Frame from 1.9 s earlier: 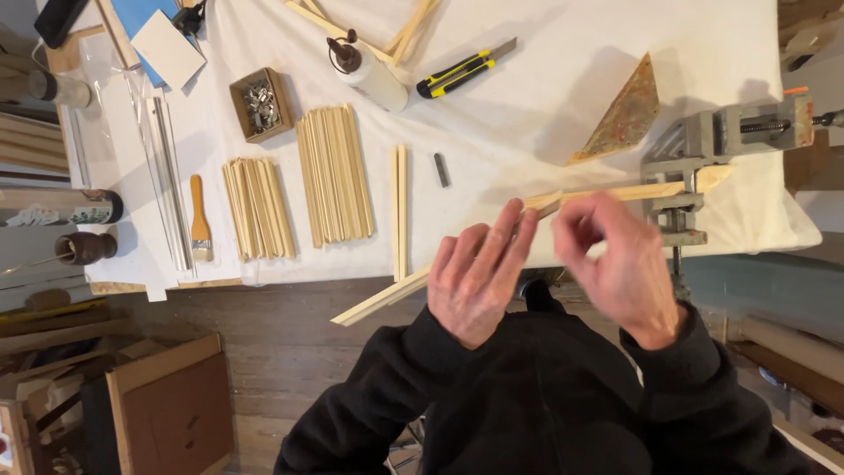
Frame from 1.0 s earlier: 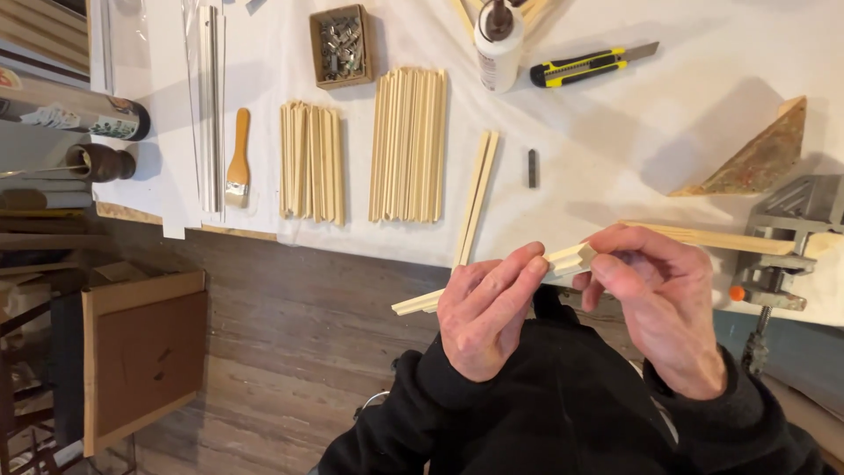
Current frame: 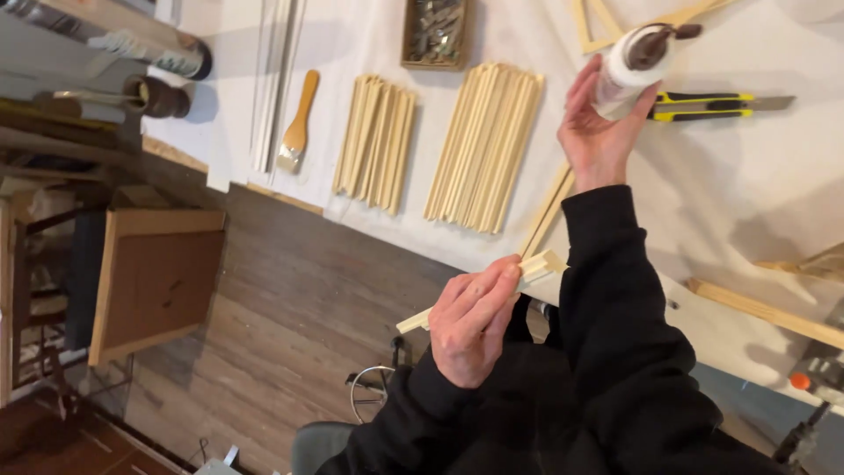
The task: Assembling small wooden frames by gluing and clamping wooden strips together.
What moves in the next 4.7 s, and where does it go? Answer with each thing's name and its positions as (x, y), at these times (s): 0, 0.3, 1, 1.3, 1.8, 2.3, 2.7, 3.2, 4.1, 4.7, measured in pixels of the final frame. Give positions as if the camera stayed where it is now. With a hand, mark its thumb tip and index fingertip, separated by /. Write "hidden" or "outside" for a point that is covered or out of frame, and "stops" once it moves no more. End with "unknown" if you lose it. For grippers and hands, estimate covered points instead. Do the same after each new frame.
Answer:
long thin wooden strip: (477, 293) (481, 295) (515, 348) (566, 396) outside outside (665, 469) (657, 463) (516, 424) (485, 410)
short thin wooden strip: (498, 294) (499, 298) (534, 350) (584, 398) outside outside outside outside (538, 432) (504, 418)
white glue bottle with brown nozzle: (629, 73) (697, 110) outside outside outside outside outside outside (669, 93) (691, 88)
left hand: (507, 293)/(511, 263) (509, 297)/(513, 267) (560, 339)/(568, 308) (608, 390)/(622, 366) outside outside/(790, 474) outside/(779, 465) outside/(772, 461) (572, 426)/(584, 395) (532, 411)/(535, 380)
right hand: (665, 76)/(600, 57) (770, 90)/(674, 99) (806, 228)/outside outside outside outside outside outside (671, 133)/(677, 64) (612, 123)/(606, 111)

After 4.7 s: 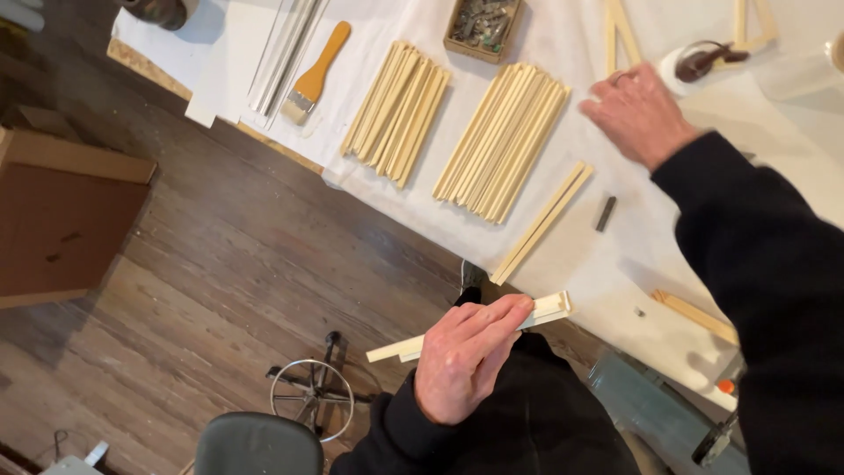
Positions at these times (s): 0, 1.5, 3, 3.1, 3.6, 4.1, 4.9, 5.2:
long thin wooden strip: (467, 327) outside outside outside (785, 474) outside outside (779, 457)
short thin wooden strip: (484, 335) outside outside outside outside outside outside outside
left hand: (510, 333)/(523, 298) outside outside outside outside outside outside outside
right hand: (598, 123)/(595, 111) outside outside outside outside outside outside outside

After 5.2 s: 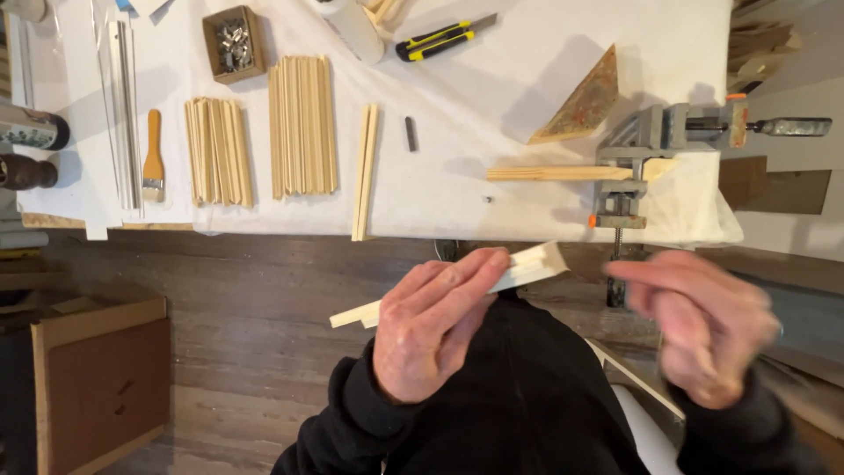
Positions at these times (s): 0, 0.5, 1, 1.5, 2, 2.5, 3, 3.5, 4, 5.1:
long thin wooden strip: (443, 285) (432, 317) (445, 299) (460, 290) (572, 275) (641, 270) (667, 266) (640, 263) (615, 265) (685, 117)
short thin wooden strip: (464, 296) (418, 326) (433, 311) (453, 295) (558, 284) (600, 286) (624, 283) (608, 278) (594, 279) (572, 197)
left hand: (491, 300)/(505, 256) (463, 318)/(469, 283) (479, 306)/(489, 271) (498, 300)/(516, 265) (602, 300)/(663, 277) (676, 284)/(729, 253) (699, 280)/(759, 247) (668, 281)/(735, 253) (643, 288)/(709, 266) (608, 197)/(632, 184)
right hand: (671, 314)/(619, 265) (566, 245)/(556, 235) (587, 243)/(556, 226) (573, 319)/(579, 320) (738, 315)/(727, 328) (782, 268)/(786, 284) outside outside (822, 291)/(827, 293) (684, 117)/(687, 98)

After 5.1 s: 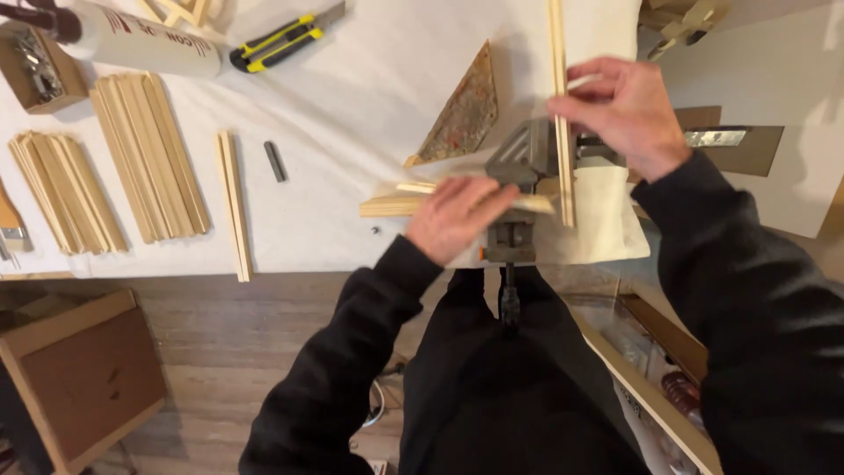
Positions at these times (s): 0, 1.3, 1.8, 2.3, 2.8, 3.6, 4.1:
long thin wooden strip: (561, 106) (551, 87) (546, 87) (541, 77) stops
rusty triangular metal plate: (463, 115) (463, 115) (473, 95) (528, 123) (529, 128) (528, 128) (523, 133)
left hand: (493, 205)/(514, 189) (481, 196)/(479, 187) (449, 118)/(449, 81) (500, 143)/(509, 100) (498, 143)/(505, 105) (500, 141)/(505, 108) (497, 148)/(502, 115)
right hand: (555, 107)/(562, 80) (546, 69)/(561, 46) (552, 68)/(558, 42) stops

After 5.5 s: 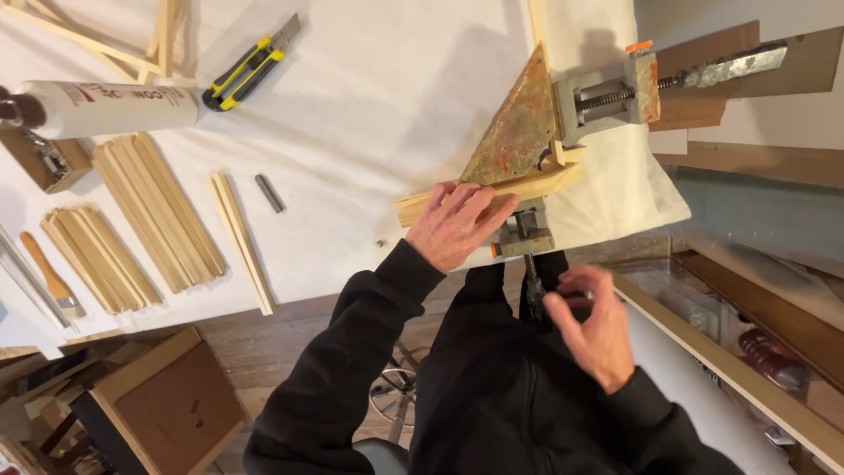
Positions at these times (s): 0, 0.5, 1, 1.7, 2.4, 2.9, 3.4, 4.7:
short thin wooden strip: (481, 186) (486, 182) (486, 184) (485, 184) (489, 183) (484, 184) (469, 213) (448, 217)
rusty triangular metal plate: (518, 129) (518, 125) (517, 127) (517, 128) (523, 126) (519, 129) (532, 142) (515, 128)
left hand: (475, 215)/(513, 191) (497, 209)/(516, 194) (506, 209)/(517, 197) (500, 209)/(515, 195) (502, 215)/(518, 200) (504, 215)/(516, 200) (554, 233)/(563, 182) (545, 216)/(551, 166)
right hand: (551, 295)/(573, 270) (533, 323)/(556, 302) (547, 308)/(528, 298) (544, 313)/(539, 300) (548, 307)/(521, 300) (550, 299)/(512, 302) (564, 26)/outside (673, 103)/(677, 39)

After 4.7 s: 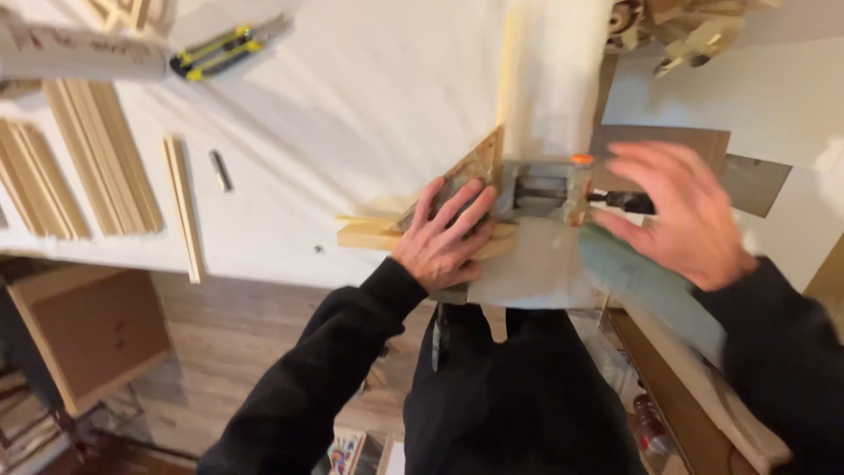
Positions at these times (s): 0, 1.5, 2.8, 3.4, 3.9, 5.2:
rusty triangular metal plate: (472, 175) (459, 184) (447, 183) (470, 173) (461, 175) (453, 194)
gray metal corner clamp with screw handles: (517, 201) (509, 202) (492, 201) (504, 212) (493, 204) (497, 213)
left hand: (469, 264)/(487, 223) (461, 264)/(478, 228) (453, 264)/(469, 230) (462, 262)/(477, 222) (453, 259)/(469, 226) (360, 217)/(376, 213)
right hand: (596, 214)/(615, 163) (642, 211)/(640, 188) (594, 210)/(614, 208) (446, 334)/(416, 350) (418, 331)/(438, 337) (414, 268)/(452, 252)

